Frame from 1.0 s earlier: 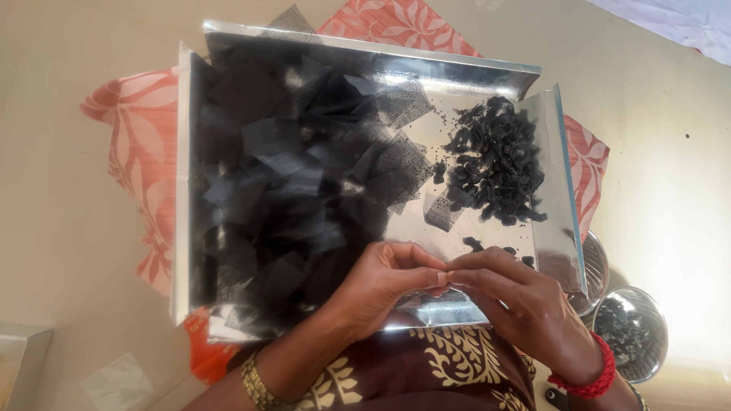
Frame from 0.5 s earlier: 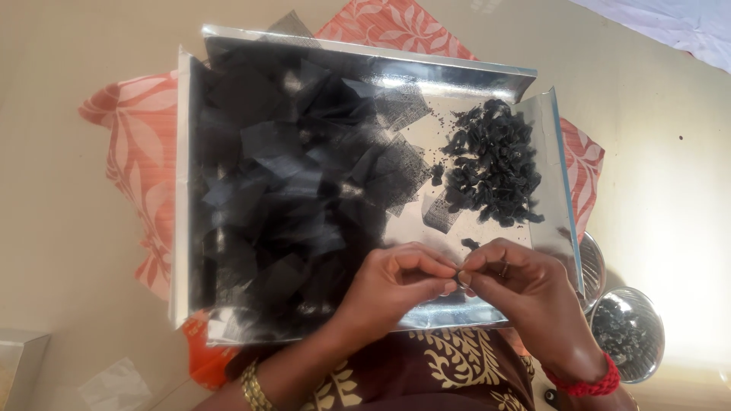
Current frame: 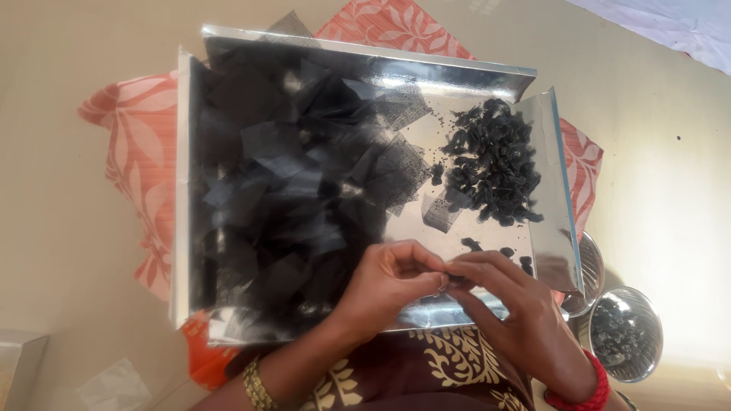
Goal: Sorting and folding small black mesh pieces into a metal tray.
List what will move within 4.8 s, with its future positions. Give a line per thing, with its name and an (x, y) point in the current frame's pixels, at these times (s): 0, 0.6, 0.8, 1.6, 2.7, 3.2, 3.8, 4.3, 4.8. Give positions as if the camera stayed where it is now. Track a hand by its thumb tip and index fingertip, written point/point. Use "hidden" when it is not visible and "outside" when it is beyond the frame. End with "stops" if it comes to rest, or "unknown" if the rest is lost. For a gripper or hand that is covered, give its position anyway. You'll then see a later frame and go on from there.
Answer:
small black mesh piece: (452, 280) (459, 289) (453, 283) (459, 273) (456, 275) (450, 276) (467, 272) (467, 282) (465, 281)
left hand: (441, 280)/(444, 274) (458, 300)/(460, 278) (450, 295)/(452, 271) (455, 291)/(450, 278) (452, 293)/(443, 282) (449, 291)/(442, 281) (460, 289)/(449, 278) (460, 291)/(456, 260) (454, 287)/(453, 267)
right hand: (455, 298)/(449, 265) (469, 287)/(468, 276) (462, 290)/(457, 275) (465, 279)/(457, 242) (455, 329)/(432, 282) (457, 280)/(451, 251) (477, 272)/(470, 236) (479, 274)/(472, 240) (499, 265)/(489, 235)

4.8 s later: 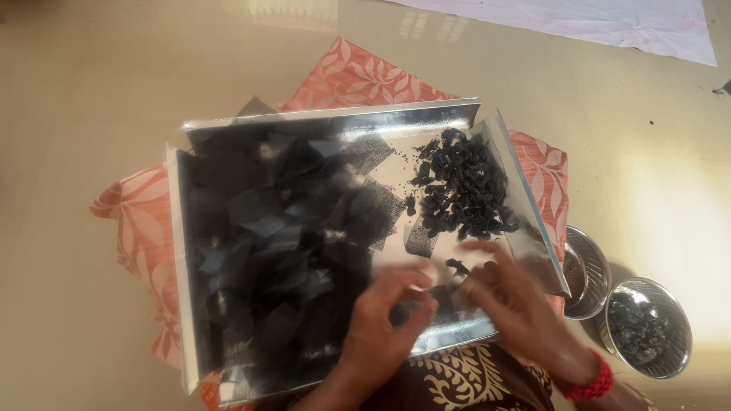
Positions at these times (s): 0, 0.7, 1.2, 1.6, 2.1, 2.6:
small black mesh piece: (445, 299) (428, 305) hidden hidden hidden hidden
black mesh square: (420, 239) (419, 237) (411, 278) (421, 298) (419, 295) (415, 297)
left hand: (433, 307)/(428, 288) (404, 281)/(405, 261) (407, 279)/(410, 276) (413, 287)/(420, 283) (409, 276)/(421, 281) (405, 281)/(419, 277)
right hand: (475, 278)/(463, 251) (435, 241)/(414, 223) (444, 283)/(433, 263) (585, 242)/(584, 242) (545, 284)/(544, 283) (548, 289)/(545, 281)

